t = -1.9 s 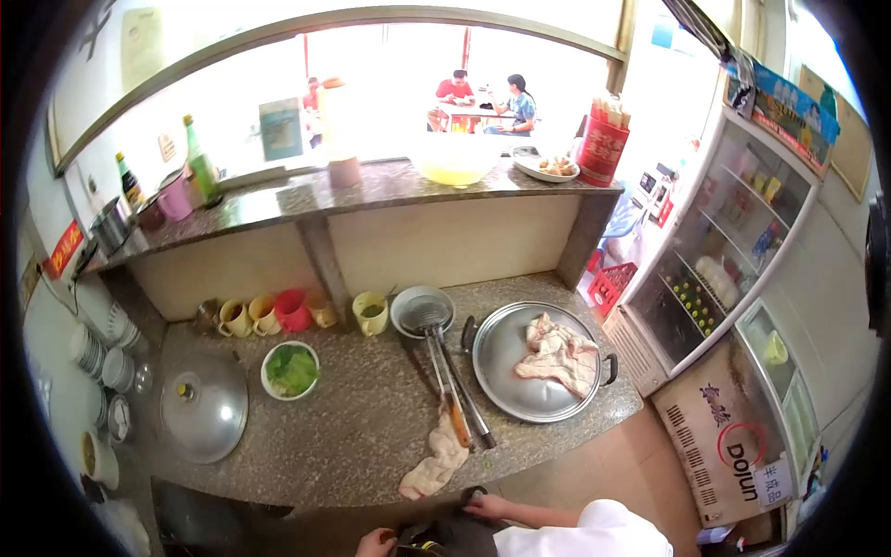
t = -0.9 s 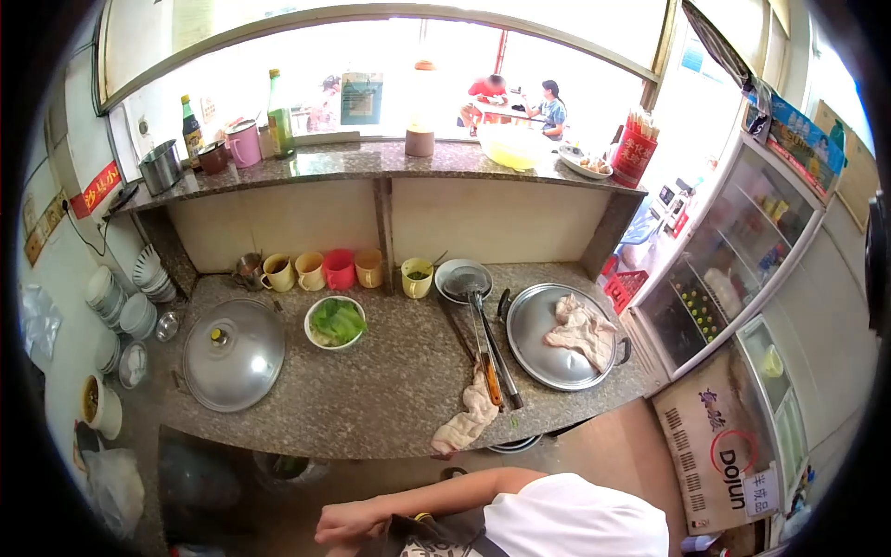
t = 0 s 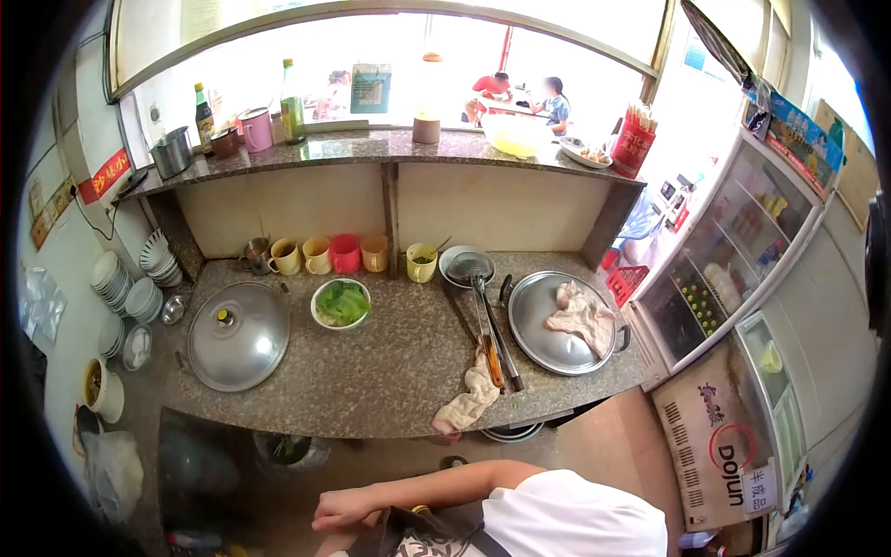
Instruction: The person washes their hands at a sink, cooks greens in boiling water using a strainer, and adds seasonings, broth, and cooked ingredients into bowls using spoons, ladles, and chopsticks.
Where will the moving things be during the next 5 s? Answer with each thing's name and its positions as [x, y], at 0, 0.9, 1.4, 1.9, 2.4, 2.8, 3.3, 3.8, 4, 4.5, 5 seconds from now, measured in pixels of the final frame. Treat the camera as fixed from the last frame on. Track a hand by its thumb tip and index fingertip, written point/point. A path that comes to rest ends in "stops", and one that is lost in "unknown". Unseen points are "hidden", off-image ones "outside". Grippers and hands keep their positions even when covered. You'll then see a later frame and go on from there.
crumpled beige rag: [469, 400] [469, 400] [469, 400] [469, 400] [469, 400] [469, 400] [480, 388] [487, 385] [487, 385] [487, 385] hidden
left hand: [393, 493]/[392, 488] [360, 523]/[360, 524] [360, 507]/[360, 506] [352, 528]/[357, 532] [353, 524]/[356, 527] [354, 516]/[360, 520] [337, 490]/[341, 492] [346, 508]/[349, 511] [326, 508]/[329, 511] [266, 542]/[270, 544] [159, 430]/[163, 432]
right hand: [317, 527]/[334, 526] [446, 477]/[450, 475] [454, 478]/[462, 479] [446, 436]/[448, 430] [474, 429]/[479, 420] [484, 419]/[495, 400] [486, 401]/[484, 388] [416, 397]/[413, 385] [382, 445]/[379, 442] [302, 468]/[296, 465] [248, 427]/[250, 426]

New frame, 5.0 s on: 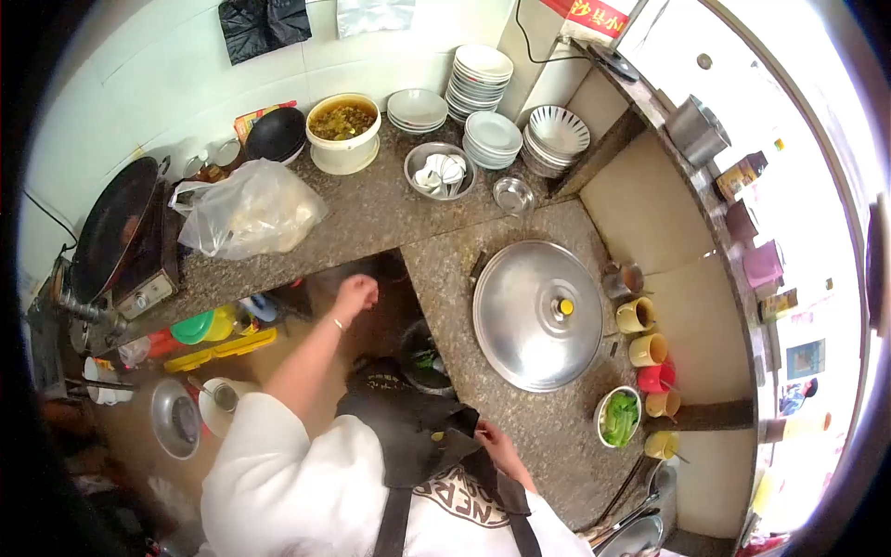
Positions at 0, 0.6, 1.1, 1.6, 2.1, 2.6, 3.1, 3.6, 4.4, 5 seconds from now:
white ceramic bowl: hidden hidden hidden [423, 105] [422, 113] [421, 135] [458, 92] [532, 229] [556, 443] [574, 492]
white ceramic bowl: [416, 107] [416, 108] [415, 105] [414, 87] [401, 85] [400, 81] [406, 76] [422, 100] [413, 116] [432, 122]
left hand: [373, 283]/[375, 287] [406, 117]/[395, 120] [403, 114]/[391, 110] [396, 98]/[383, 95] [382, 98]/[369, 95] [378, 96]/[367, 95] [387, 92]/[374, 94] [411, 115]/[395, 112] [400, 122]/[394, 130] [433, 194]/[434, 193]
right hand: [476, 433]/[475, 425] [454, 343]/[455, 334] [450, 252]/[453, 249] [442, 130]/[447, 131] [438, 134]/[443, 137] [445, 124]/[447, 127] [477, 83]/[484, 89] [569, 214]/[577, 224] [557, 485]/[542, 489] [560, 520]/[550, 520]

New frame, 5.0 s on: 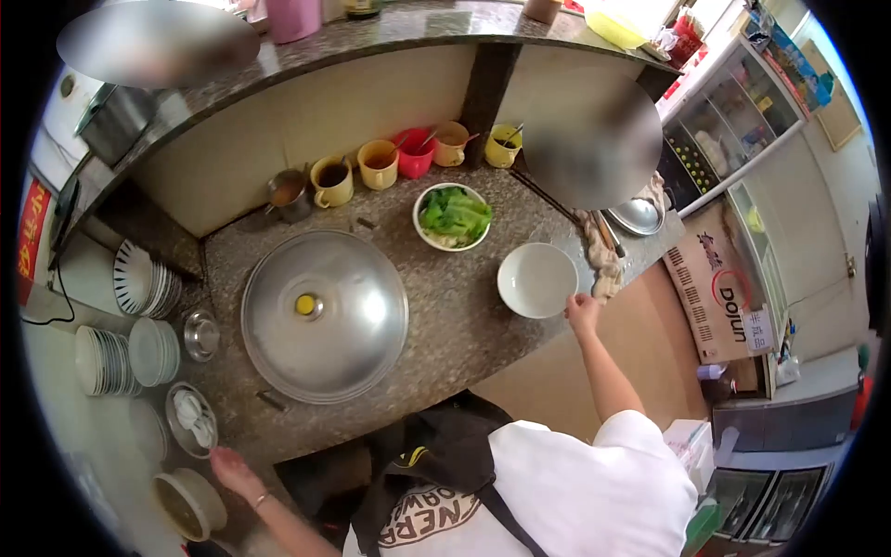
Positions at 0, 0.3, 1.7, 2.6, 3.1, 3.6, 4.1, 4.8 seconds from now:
white ceramic bowl: [537, 280] [537, 273] [558, 256] stops
yellow mug of chopped scallions: [503, 145] [503, 145] [503, 145] [509, 146] [558, 200] [556, 230] [567, 234] [559, 235]
slim metal spoon: [514, 134] [514, 134] [514, 134] [516, 136] [586, 200] [589, 233] [586, 238] [578, 243]
left hand: [213, 451]/[212, 444] [419, 350]/[416, 344] [541, 297]/[536, 297] [519, 161]/[518, 165] [569, 233]/[564, 234] [566, 266]/[561, 268] stops
right hand: [569, 296]/[568, 305] [564, 294]/[563, 303] [825, 232]/[828, 243] [651, 258]/[646, 253] [612, 198]/[609, 196] [611, 229]/[605, 225] [615, 229]/[607, 231] [612, 227]/[600, 234]

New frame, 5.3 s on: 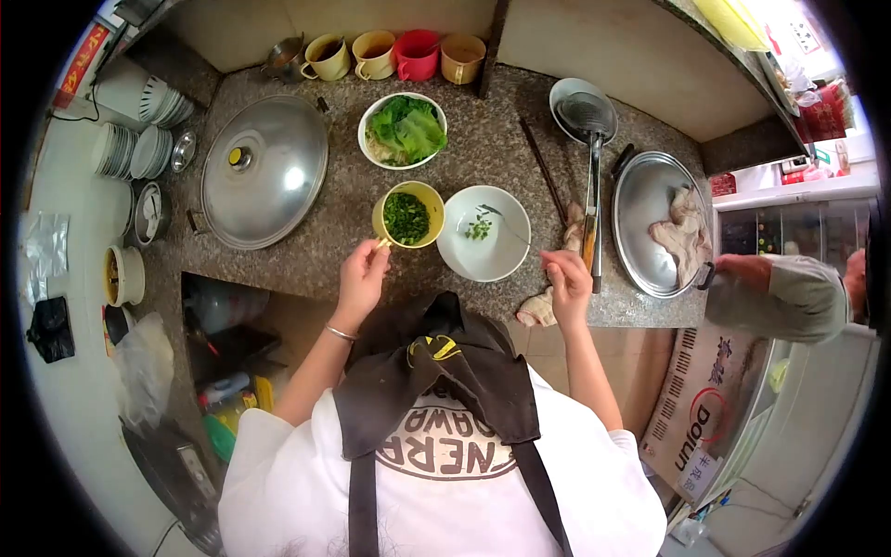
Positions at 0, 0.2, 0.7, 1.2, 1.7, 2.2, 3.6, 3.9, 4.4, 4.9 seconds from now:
yellow mug of chopped scallions: [409, 214] [426, 220] [441, 228] [423, 210] [502, 128] [520, 94] stops
orange-yellow mug of pale paste: [462, 57] [462, 57] [462, 57] [462, 57] [462, 57] [462, 57] [502, 161] [483, 178] [487, 194] [421, 214]
slim metal spoon: [507, 227] [494, 221] [487, 248] [515, 215] [518, 152] [543, 88] stops
pink plastic spoon: hidden hidden hidden hidden hidden hidden [522, 176] [504, 192] [507, 220] [513, 235]
left hand: [385, 250]/[387, 250] [403, 254]/[402, 253] [411, 261]/[410, 260] [395, 244]/[396, 243] [482, 147]/[484, 156] [474, 95]/[457, 86] [471, 203]/[465, 206] [447, 217]/[441, 217] [448, 230]/[442, 229] [395, 249]/[393, 251]
right hand: [553, 260]/[547, 253] [544, 253]/[537, 244] [536, 252]/[520, 251] [561, 249]/[555, 241] [555, 230]/[569, 203] [577, 289]/[584, 277] [542, 200]/[542, 186] [527, 232]/[521, 218] [563, 236]/[549, 227] [545, 270]/[538, 261]

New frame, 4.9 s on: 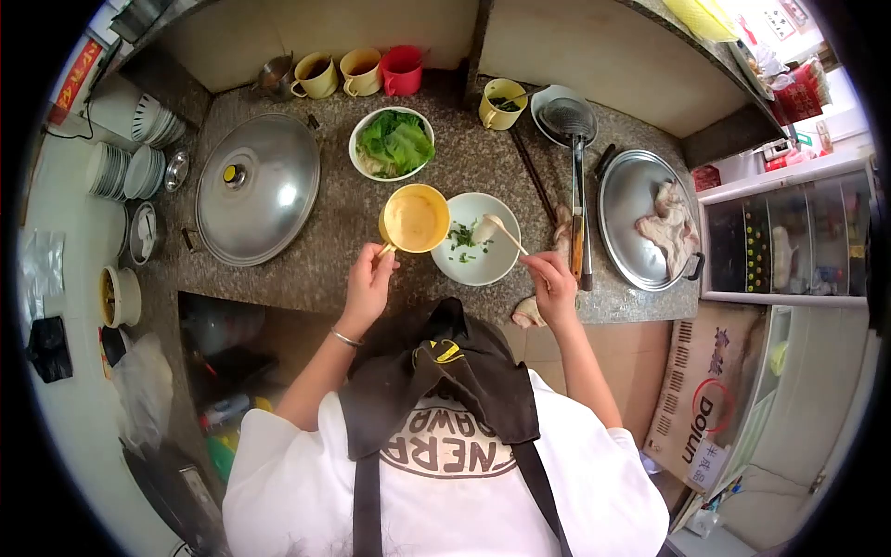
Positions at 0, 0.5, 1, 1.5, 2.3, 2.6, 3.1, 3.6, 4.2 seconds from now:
orange-yellow mug of pale paste: [415, 219] [464, 171] [439, 83] [444, 77] stops
red plastic mug: [401, 70] [401, 70] [401, 70] [401, 70] [401, 70] [402, 71] [399, 79] [451, 154] [436, 221]
pink plastic spoon: [504, 233] [474, 193] hidden hidden [457, 77] stops
round metal spoon: hidden hidden hidden hidden [415, 57] [415, 57] [431, 89] [465, 163] [510, 219]
left hand: [392, 254]/[389, 257] [435, 203]/[438, 208] [439, 97]/[440, 104] [461, 111]/[431, 100] [418, 99]/[398, 95] [403, 88]/[404, 91] [391, 101]/[396, 107] [411, 186]/[417, 193] [403, 251]/[406, 254]
right hand: [537, 266]/[529, 257] [506, 246]/[517, 207] [543, 275]/[555, 254] [546, 268]/[558, 248] [538, 274]/[547, 253] [545, 287]/[554, 271] [541, 269]/[547, 253] [481, 186]/[493, 157] [569, 235]/[560, 229]

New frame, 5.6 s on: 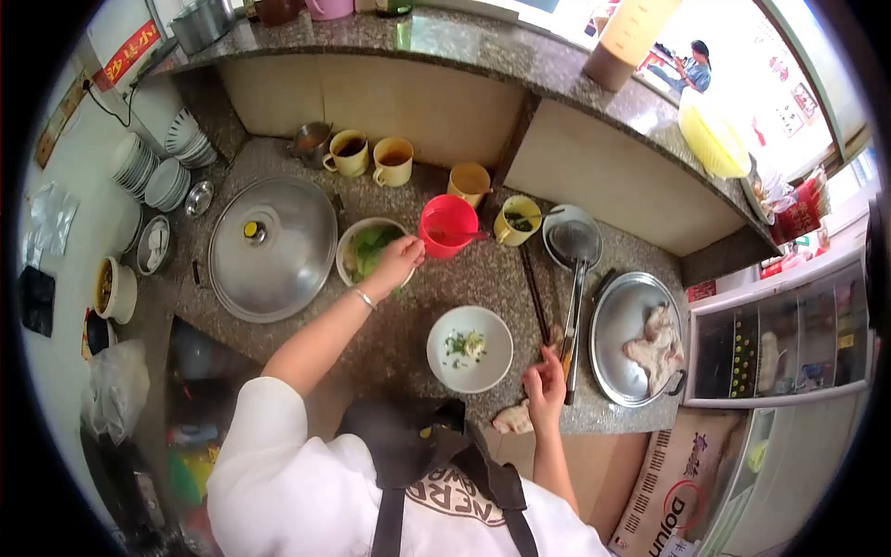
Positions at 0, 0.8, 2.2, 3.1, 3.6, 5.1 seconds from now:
red plastic mug: [447, 226] [430, 170] stops
yellow mug of amber liquid: [393, 162] [391, 159] [469, 327] [434, 352] [453, 365] [425, 356]
round metal spoon: [462, 234] [445, 157] stops
small thin metal spoon: hidden hidden [501, 349] [519, 360] [480, 371] [480, 358]
left hand: [421, 242]/[425, 252] [392, 176]/[388, 174] [439, 357]/[435, 354] [413, 378]/[410, 379] [430, 387]/[427, 387] [398, 379]/[398, 383]
right hand: [532, 372]/[544, 351] [484, 380]/[493, 368] [526, 361]/[520, 355] [558, 398]/[552, 391] [523, 388]/[516, 384] [539, 381]/[529, 377]

